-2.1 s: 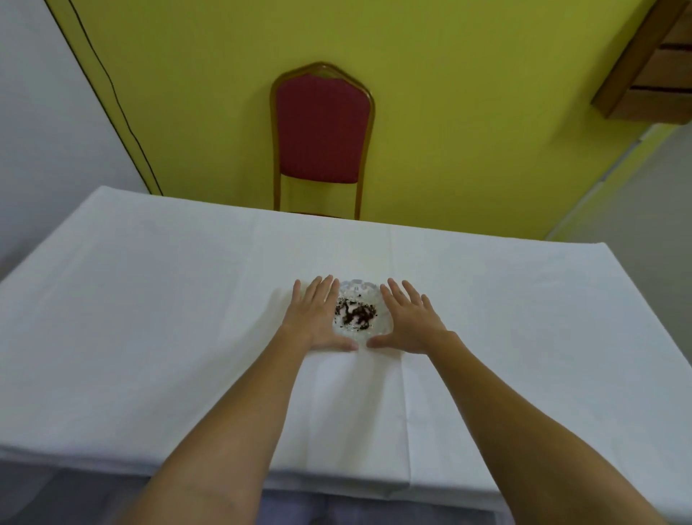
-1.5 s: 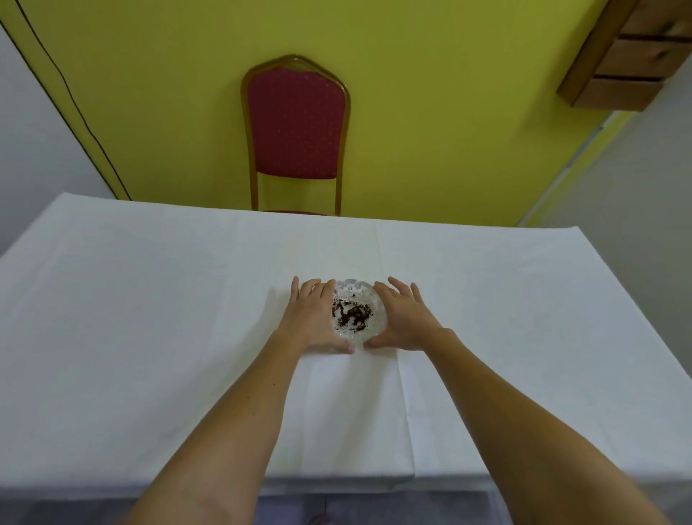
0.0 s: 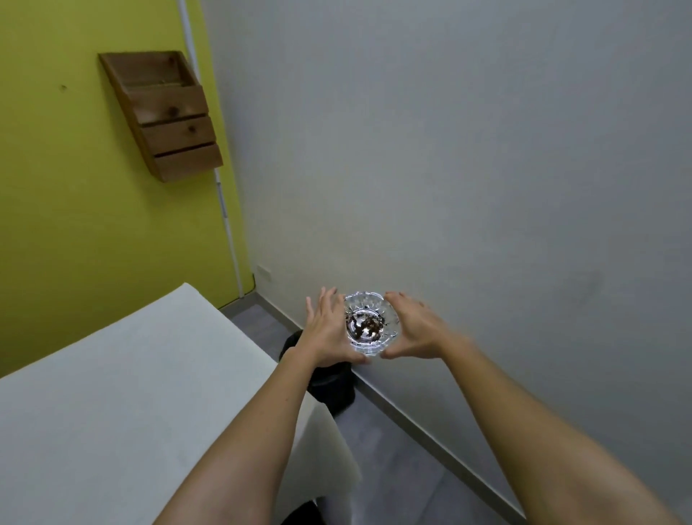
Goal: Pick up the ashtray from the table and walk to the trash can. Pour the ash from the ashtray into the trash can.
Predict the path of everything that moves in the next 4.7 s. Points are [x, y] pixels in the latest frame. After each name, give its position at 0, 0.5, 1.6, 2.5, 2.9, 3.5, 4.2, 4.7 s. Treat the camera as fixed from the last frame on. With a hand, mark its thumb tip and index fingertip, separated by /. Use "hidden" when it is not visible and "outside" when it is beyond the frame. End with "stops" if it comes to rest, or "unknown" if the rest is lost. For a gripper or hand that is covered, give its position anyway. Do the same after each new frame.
clear glass ashtray: [369, 324] [355, 280] [332, 333] [329, 348] [334, 350] [335, 352] [337, 365] [337, 351]
left hand: [373, 359]/[337, 289] [361, 308]/[327, 266] [337, 348]/[307, 329] [336, 360]/[307, 342] [327, 384]/[298, 369] [326, 383]/[291, 373] [329, 378]/[291, 372] [329, 376]/[291, 372]
right hand: [378, 353]/[385, 293] [368, 303]/[363, 265] [339, 345]/[326, 326] [330, 344]/[327, 344] [340, 347]/[333, 344] [339, 344]/[338, 341] [336, 362]/[336, 362] [335, 349]/[336, 351]

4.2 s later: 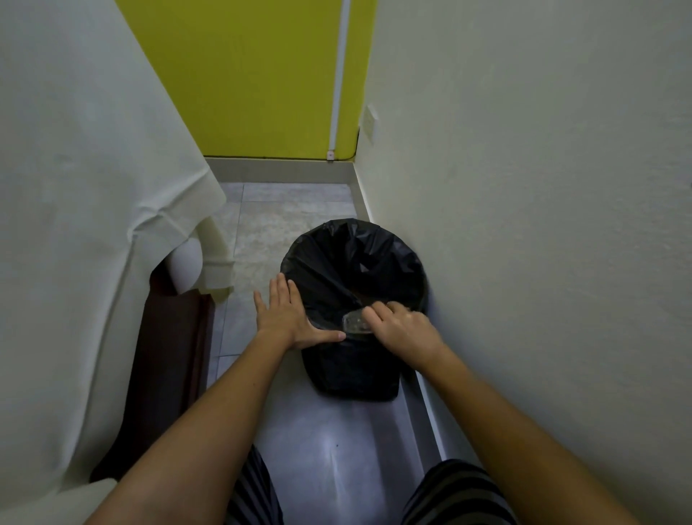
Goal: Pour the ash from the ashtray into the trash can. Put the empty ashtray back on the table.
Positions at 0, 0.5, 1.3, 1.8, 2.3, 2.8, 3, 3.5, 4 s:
clear glass ashtray: [370, 323] [389, 291] [386, 311] [385, 311] [380, 276] [372, 268] [389, 218] hidden hidden
left hand: [343, 337]/[286, 277] [346, 334]/[287, 277] [352, 331]/[289, 278] [351, 331]/[289, 278] [365, 320]/[330, 255] [380, 307]/[347, 252] [405, 264]/[353, 196] unknown
right hand: [377, 317]/[376, 316] [393, 288]/[390, 292] [381, 304]/[379, 309] [381, 304]/[381, 309] [395, 270]/[408, 266] [386, 307]/[389, 237] [400, 264]/[401, 192] unknown

